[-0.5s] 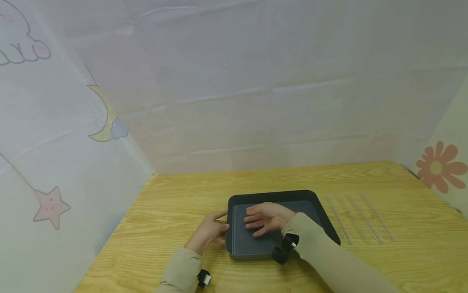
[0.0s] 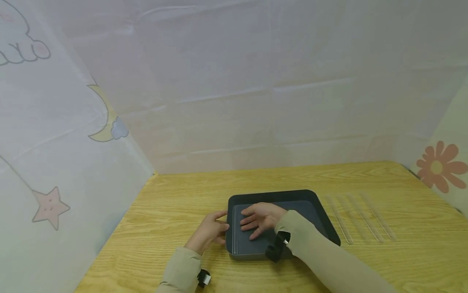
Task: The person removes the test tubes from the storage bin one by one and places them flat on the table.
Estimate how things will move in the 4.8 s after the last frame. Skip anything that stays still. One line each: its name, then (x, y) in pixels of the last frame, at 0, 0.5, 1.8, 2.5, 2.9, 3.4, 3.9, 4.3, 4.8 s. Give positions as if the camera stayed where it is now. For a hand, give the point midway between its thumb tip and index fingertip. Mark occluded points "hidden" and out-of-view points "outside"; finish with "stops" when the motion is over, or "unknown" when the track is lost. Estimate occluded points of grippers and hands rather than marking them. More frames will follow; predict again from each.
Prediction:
clear glass test tube: (234, 230) (234, 230) (244, 222) (264, 220) (272, 220) (281, 220) (290, 220) (297, 221) (305, 220)
right hand: (248, 215) (244, 215) (245, 211) (264, 207) (271, 205) (281, 203) (289, 204) (295, 205) (303, 205)

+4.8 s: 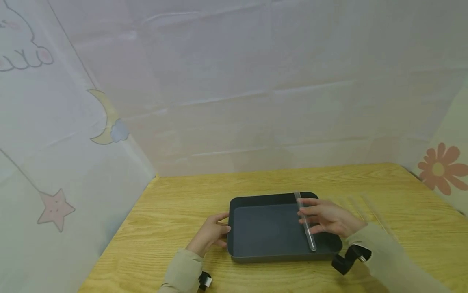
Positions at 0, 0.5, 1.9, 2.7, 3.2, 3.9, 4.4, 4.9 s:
clear glass test tube: (306, 222) (312, 222) (326, 222) (334, 222) (346, 223) (361, 224) (368, 222) hidden
right hand: (304, 207) (312, 207) (324, 207) (334, 207) (346, 208) (361, 208) (368, 206) unknown

